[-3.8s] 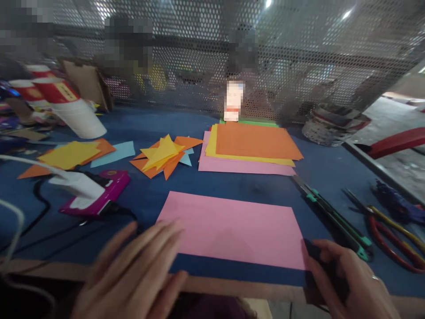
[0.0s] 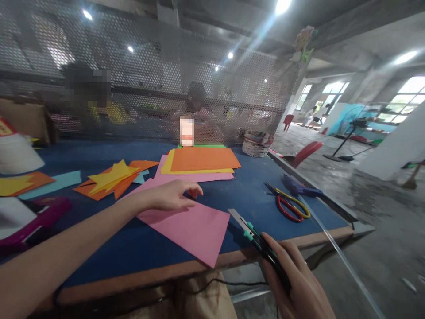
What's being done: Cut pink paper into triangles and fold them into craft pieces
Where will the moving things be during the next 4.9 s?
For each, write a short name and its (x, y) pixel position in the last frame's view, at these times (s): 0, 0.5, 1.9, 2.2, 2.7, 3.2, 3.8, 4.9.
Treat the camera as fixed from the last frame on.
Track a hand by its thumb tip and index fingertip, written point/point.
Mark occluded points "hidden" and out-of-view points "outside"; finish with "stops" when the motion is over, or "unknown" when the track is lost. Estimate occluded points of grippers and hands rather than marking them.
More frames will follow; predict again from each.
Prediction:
folded pink paper sheet: (177, 215) (175, 218) (176, 217) (177, 218) (177, 217) (175, 217) (172, 212) (171, 208)
black and green utility knife: (264, 248) (270, 254) (265, 257) (268, 258) (268, 256) (265, 255) (268, 246) (258, 257)
left hand: (194, 203)/(201, 197) (208, 226)/(212, 214) (211, 218)/(222, 213) (211, 218)/(220, 216) (210, 217)/(216, 212) (207, 213)/(205, 213) (206, 201)/(207, 201) (222, 224)/(236, 215)
right hand: (266, 263)/(264, 234) (273, 269)/(268, 240) (268, 276)/(265, 244) (273, 277)/(269, 246) (273, 277)/(269, 247) (270, 274)/(266, 242) (273, 261)/(268, 232) (269, 269)/(250, 236)

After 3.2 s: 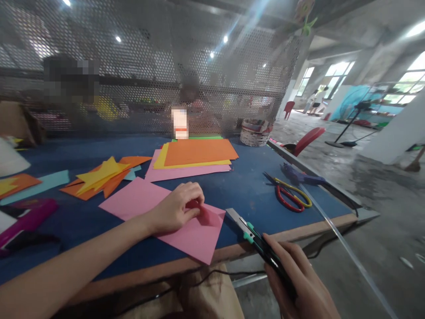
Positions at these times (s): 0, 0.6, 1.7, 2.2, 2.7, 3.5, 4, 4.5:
folded pink paper sheet: (166, 214) (163, 208) (163, 204) (161, 204) hidden hidden (159, 206) (158, 206)
black and green utility knife: (264, 249) (267, 239) (257, 251) (256, 252) (255, 253) (257, 257) (259, 265) (257, 269)
left hand: (201, 207)/(200, 208) (200, 195)/(201, 194) (217, 218)/(233, 208) (216, 218)/(232, 208) unknown
right hand: (269, 267)/(264, 236) (272, 255)/(267, 225) (267, 264)/(247, 230) (264, 265)/(247, 241) (264, 267)/(247, 238) (263, 272)/(254, 255) (264, 281)/(252, 252) (262, 282)/(254, 261)

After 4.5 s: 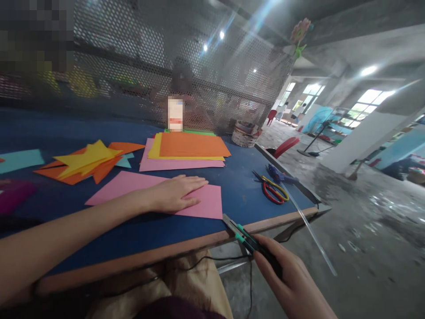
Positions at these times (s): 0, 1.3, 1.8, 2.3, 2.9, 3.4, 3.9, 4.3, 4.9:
folded pink paper sheet: (161, 194) (162, 203) (173, 184) (172, 190) (170, 190) (170, 189) (171, 190) (173, 189) (175, 187)
black and green utility knife: (253, 245) hidden hidden hidden (184, 285) (182, 280) (188, 278) (186, 279) (183, 282)
left hand: (202, 200)/(209, 183) (176, 174)/(174, 172) (181, 163)/(178, 156) (162, 228)/(176, 184) (141, 233)/(173, 191) (148, 223)/(172, 192) (160, 212)/(174, 191) (189, 204)/(188, 179) (191, 207)/(191, 182)

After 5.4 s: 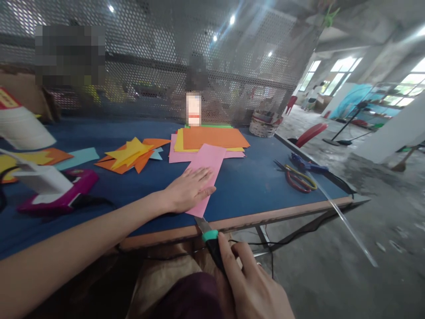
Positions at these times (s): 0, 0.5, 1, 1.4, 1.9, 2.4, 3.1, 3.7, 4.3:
folded pink paper sheet: (201, 177) (201, 177) (201, 177) (201, 177) (201, 177) (200, 177) (198, 178) (197, 179) (210, 184)
black and green utility knife: (218, 253) (219, 250) (220, 246) (220, 244) (219, 242) (221, 239) (223, 240) (223, 241) (228, 251)
right hand: (225, 269)/(221, 233) (225, 265)/(221, 231) (222, 260)/(220, 227) (223, 258)/(220, 226) (221, 256)/(219, 223) (224, 254)/(221, 223) (224, 254)/(222, 223) (225, 254)/(223, 224) (233, 267)/(229, 233)

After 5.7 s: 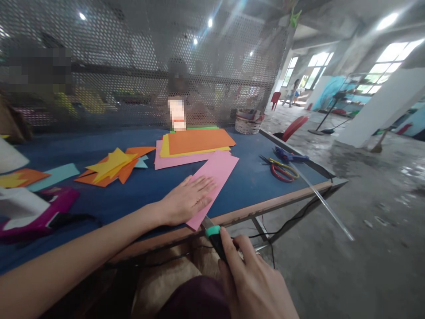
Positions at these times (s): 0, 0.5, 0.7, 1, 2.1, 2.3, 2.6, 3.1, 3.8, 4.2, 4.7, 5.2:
folded pink paper sheet: (203, 188) (202, 188) (202, 188) (202, 188) (203, 188) (203, 188) (202, 189) (203, 189) (204, 189) (210, 189) (209, 194) (208, 194)
black and green utility knife: (220, 247) (225, 244) (221, 248) (223, 247) (229, 243) (229, 243) (229, 243) (229, 244) (228, 243) (231, 248) (232, 250) (231, 245)
right hand: (226, 261)/(222, 229) (229, 259)/(223, 227) (225, 262)/(220, 230) (226, 263)/(223, 230) (231, 257)/(228, 227) (232, 257)/(228, 227) (233, 258)/(229, 226) (232, 259)/(228, 227) (232, 258)/(228, 227) (237, 264)/(231, 232) (241, 267)/(233, 234) (238, 260)/(234, 229)

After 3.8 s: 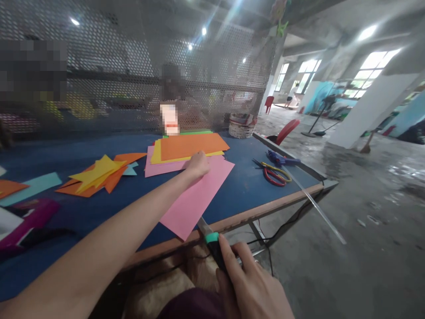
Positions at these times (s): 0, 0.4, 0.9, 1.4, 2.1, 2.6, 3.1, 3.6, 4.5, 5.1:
folded pink paper sheet: (197, 195) (203, 196) (200, 202) (200, 201) (200, 201) (200, 201) (199, 200) (189, 209) stops
black and green utility knife: (219, 253) (222, 259) (223, 261) (222, 256) (230, 250) (231, 250) (231, 250) (223, 262) (224, 263) (224, 256)
left hand: (212, 163)/(208, 158) (215, 169)/(211, 166) (216, 199)/(221, 185) (213, 202)/(220, 189) (213, 202)/(219, 189) (212, 203)/(218, 190) (229, 164)/(228, 158) (230, 167)/(227, 164) (213, 199)/(217, 184) (213, 199)/(216, 184)
right hand: (222, 270)/(219, 236) (228, 276)/(222, 241) (232, 279)/(224, 243) (229, 271)/(225, 238) (232, 265)/(228, 232) (234, 265)/(229, 233) (234, 265)/(228, 233) (230, 277)/(223, 242) (230, 281)/(222, 244) (229, 271)/(222, 237)

